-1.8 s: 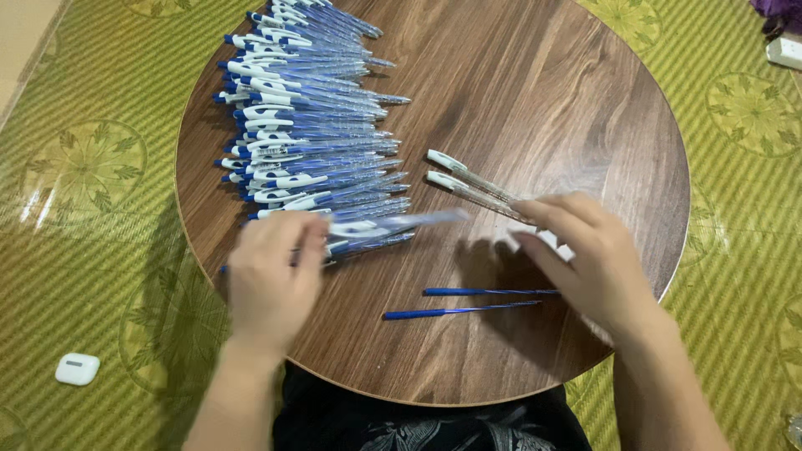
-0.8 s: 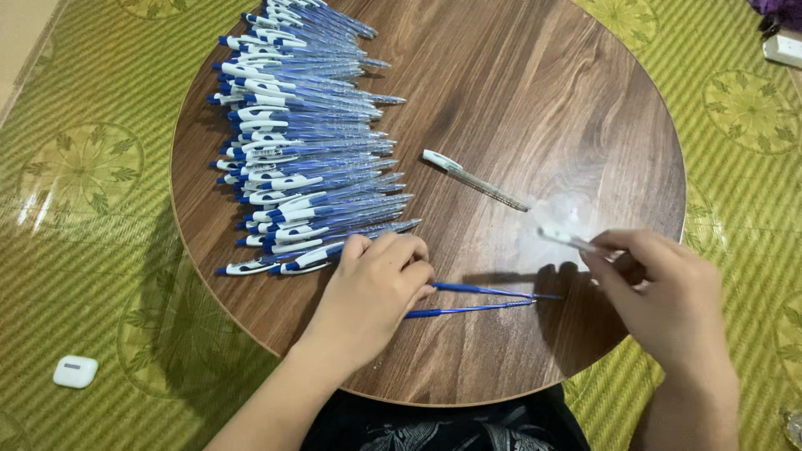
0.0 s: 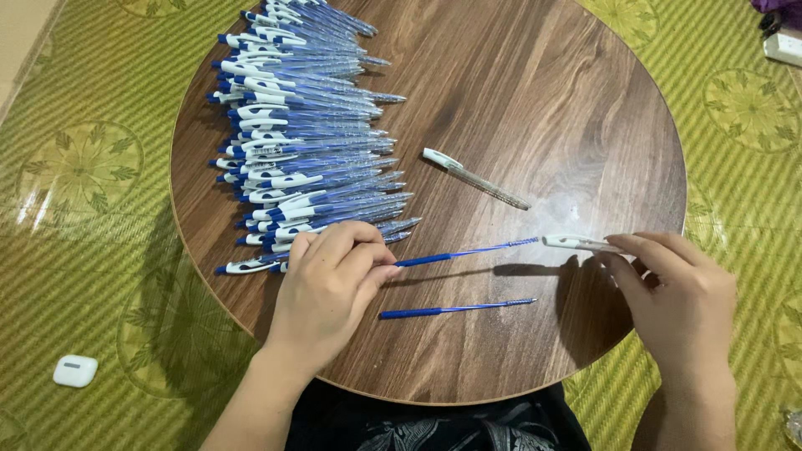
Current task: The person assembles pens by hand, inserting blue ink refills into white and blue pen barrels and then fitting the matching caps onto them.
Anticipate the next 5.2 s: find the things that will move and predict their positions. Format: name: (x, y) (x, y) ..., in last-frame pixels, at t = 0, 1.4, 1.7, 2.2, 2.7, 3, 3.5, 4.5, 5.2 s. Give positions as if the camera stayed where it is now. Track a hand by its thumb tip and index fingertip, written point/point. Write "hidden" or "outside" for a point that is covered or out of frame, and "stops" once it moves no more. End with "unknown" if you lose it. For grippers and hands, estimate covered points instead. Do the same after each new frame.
clear pen barrel with white clip: (604, 247) (470, 253) (467, 260) (330, 164) (328, 160) (328, 160) (328, 160) hidden hidden
clear pen barrel with white clip: (475, 179) (475, 179) (475, 179) (478, 179) (526, 236) (656, 258) (619, 272) (493, 127) (478, 140)
blue ink refill: (464, 253) (460, 254) (455, 261) (325, 165) hidden hidden hidden hidden hidden
blue ink refill: (457, 308) (457, 308) (457, 308) (457, 308) (459, 309) (459, 296) (458, 285) (482, 128) (470, 142)
left hand: (392, 266)/(388, 268) (395, 247)/(384, 283) (391, 249)/(382, 265) (264, 168)/(244, 188) (402, 324)/(395, 296) (387, 309)/(376, 306) (379, 303)/(370, 300) (414, 126)/(419, 128) (381, 117)/(391, 181)
right hand: (605, 254)/(610, 243) (478, 233)/(489, 246) (467, 268)/(470, 255) (518, 214)/(518, 191) (569, 263)/(571, 249) (732, 261)/(720, 268) (710, 261)/(687, 272) (547, 118)/(540, 118) (528, 134)/(518, 123)

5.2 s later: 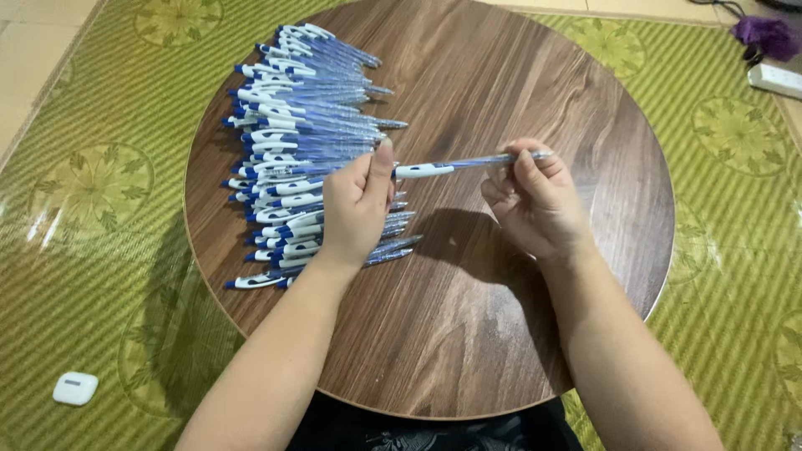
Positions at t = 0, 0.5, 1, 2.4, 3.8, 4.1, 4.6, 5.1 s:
clear pen barrel with white clip: (474, 163) (485, 172) (471, 168) (496, 156) (445, 179) (455, 186) (525, 150) (553, 175)
blue ink refill: (466, 164) (476, 173) (463, 169) (486, 159) hidden hidden (513, 152) (546, 172)
blue pen plunger tube: hidden hidden hidden hidden hidden hidden (426, 176) (525, 222)
left hand: (385, 142)/(393, 200) (404, 160)/(395, 209) (385, 148)/(390, 198) (420, 170)/(421, 186) (398, 154)/(417, 138) (413, 158)/(421, 162) (385, 152)/(419, 174) (481, 225)/(486, 217)
right hand: (520, 158)/(510, 148) (526, 164)/(518, 158) (516, 164)/(497, 151) (535, 143)/(528, 138) (444, 185)/(435, 166) (454, 190)/(447, 173) (534, 147)/(530, 143) (548, 179)/(551, 171)

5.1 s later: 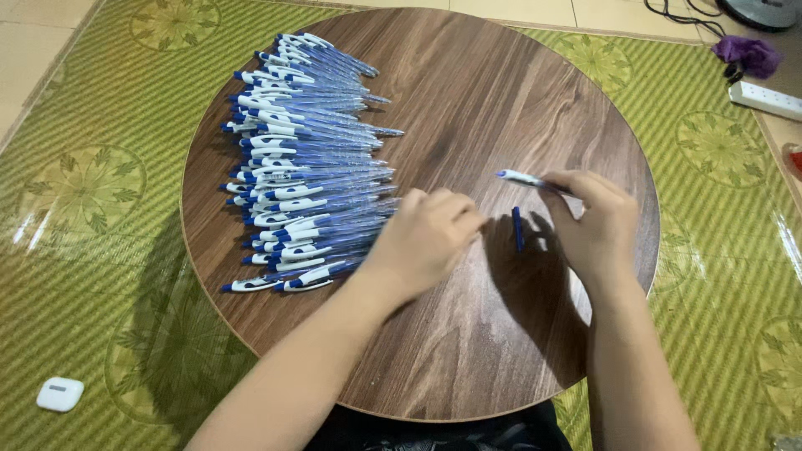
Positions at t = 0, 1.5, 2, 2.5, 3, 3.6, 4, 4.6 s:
clear pen barrel with white clip: (336, 269) (336, 269) (336, 269) (336, 269) (336, 269) (336, 269) (336, 269) (356, 261)
clear pen barrel with white clip: (544, 184) (567, 221) (576, 217) (570, 220) (675, 155) (555, 133) (519, 130) (518, 124)
blue ink refill: (536, 182) (515, 237) (522, 233) (519, 244) (551, 219) (510, 236) (508, 267) (501, 261)
left hand: (474, 231)/(479, 223) (498, 235)/(525, 236) (495, 235)/(525, 233) (510, 245)/(532, 231) (504, 244)/(526, 245) (495, 244)/(484, 242) (497, 273)/(495, 258) (363, 159)/(369, 127)
right hand: (539, 188)/(541, 181) (567, 225)/(589, 219) (575, 224)/(595, 216) (615, 214)/(564, 199) (649, 149)/(646, 120) (567, 149)/(557, 118) (524, 141)/(515, 123) (394, 265)/(395, 243)

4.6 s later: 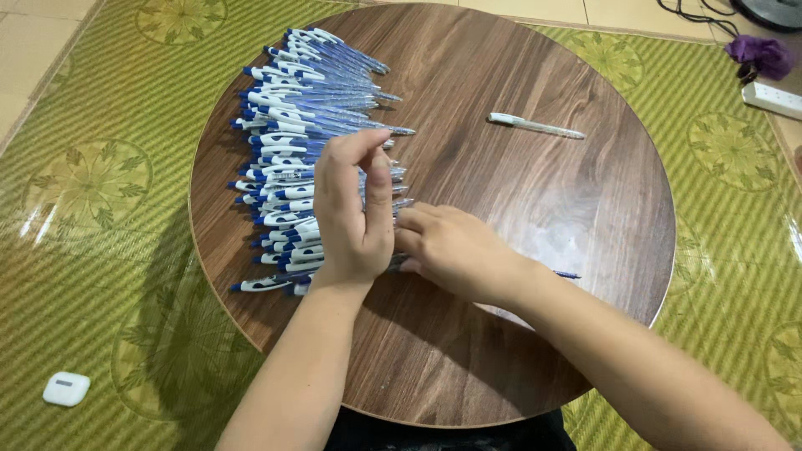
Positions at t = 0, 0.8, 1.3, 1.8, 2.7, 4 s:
clear pen barrel with white clip: (377, 265) (401, 259) (557, 217) (599, 210) (692, 170) (551, 141)
blue ink refill: hidden hidden (542, 214) (568, 209) (529, 234) (507, 266)
left hand: (382, 163)/(389, 130) (384, 154)/(398, 133) (465, 200)/(476, 185) (462, 191)/(478, 223) (514, 244)/(524, 249) (453, 284)/(449, 258)
right hand: (406, 269)/(408, 246) (437, 252)/(430, 248) (565, 234)/(571, 210) (636, 202)/(627, 201) outside/(778, 137) (528, 249)/(524, 236)

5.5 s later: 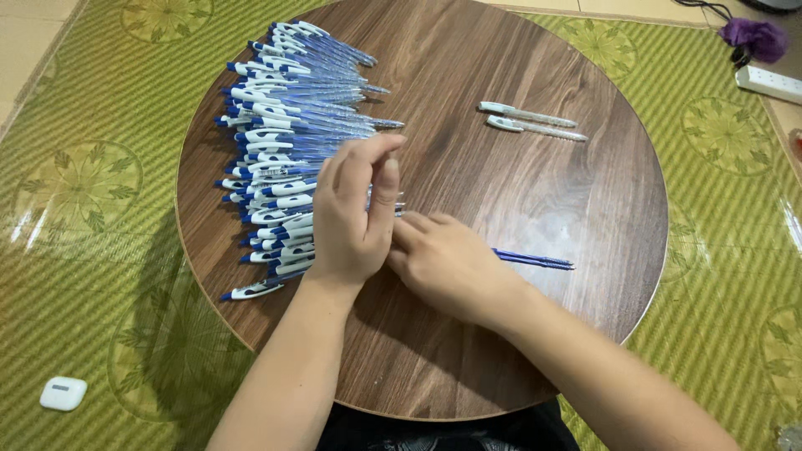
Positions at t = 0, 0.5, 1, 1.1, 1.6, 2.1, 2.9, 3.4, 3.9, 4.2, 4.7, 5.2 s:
clear pen barrel with white clip: hidden (424, 277) (568, 207) (573, 210) (625, 190) (661, 184) (543, 143) (530, 120) stops
blue ink refill: hidden hidden (556, 208) (561, 210) (545, 194) (524, 228) (507, 276) (513, 271) (505, 270) stops
clear pen barrel with white clip: hidden hidden hidden hidden hidden hidden hidden hidden hidden (480, 175) (574, 201) (600, 205)
blue ink refill: hidden hidden hidden hidden hidden hidden hidden hidden hidden (480, 182) (562, 206) (557, 209)
left hand: (393, 161)/(406, 133) (407, 165)/(425, 155) (477, 227)/(499, 211) (485, 231)/(501, 226) (447, 188)/(455, 228) (509, 241)/(522, 222) (482, 265)/(477, 276) (513, 268)/(519, 246) (526, 276)/(532, 251) (446, 196)/(451, 175) (489, 233)/(502, 216) (460, 203)/(462, 243)
right hand: (399, 259)/(397, 258) (463, 268)/(430, 264) (630, 182)/(604, 200) (631, 184)/(609, 198) (700, 176)/(688, 177) (747, 134)/(714, 150) (557, 152)/(567, 143) (534, 126)/(540, 122) (389, 227)/(394, 215) (509, 157)/(520, 142) (630, 175)/(614, 193) (659, 193)/(643, 199)

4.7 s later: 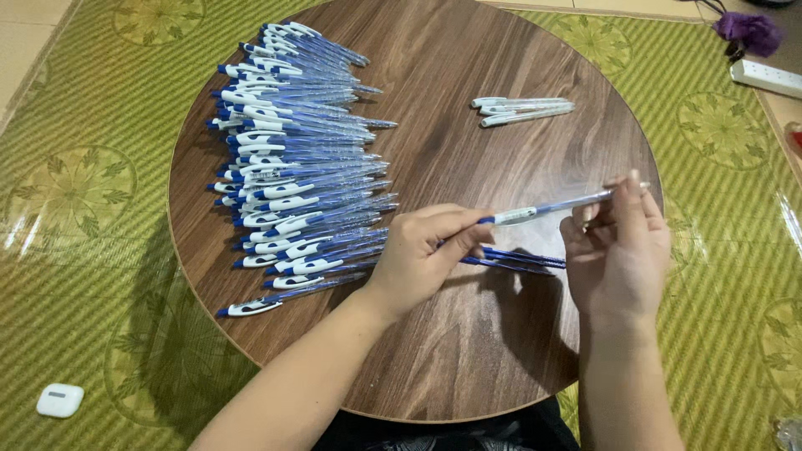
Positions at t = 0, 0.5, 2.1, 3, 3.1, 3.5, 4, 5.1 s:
clear pen barrel with white clip: (570, 203) (595, 206) hidden (515, 129) (513, 119) (517, 108) stops
blue ink refill: (559, 205) (554, 209) (524, 233) (501, 271) (500, 272) (482, 293) stops
left hand: (486, 234)/(499, 217) (457, 204)/(459, 244) (497, 247)/(494, 248) (481, 279)/(479, 257) (482, 281)/(481, 253) (441, 205)/(454, 182) (336, 192)/(364, 150) (457, 209)/(455, 247)
right hand: (628, 174)/(611, 192) (657, 191)/(640, 198) unknown

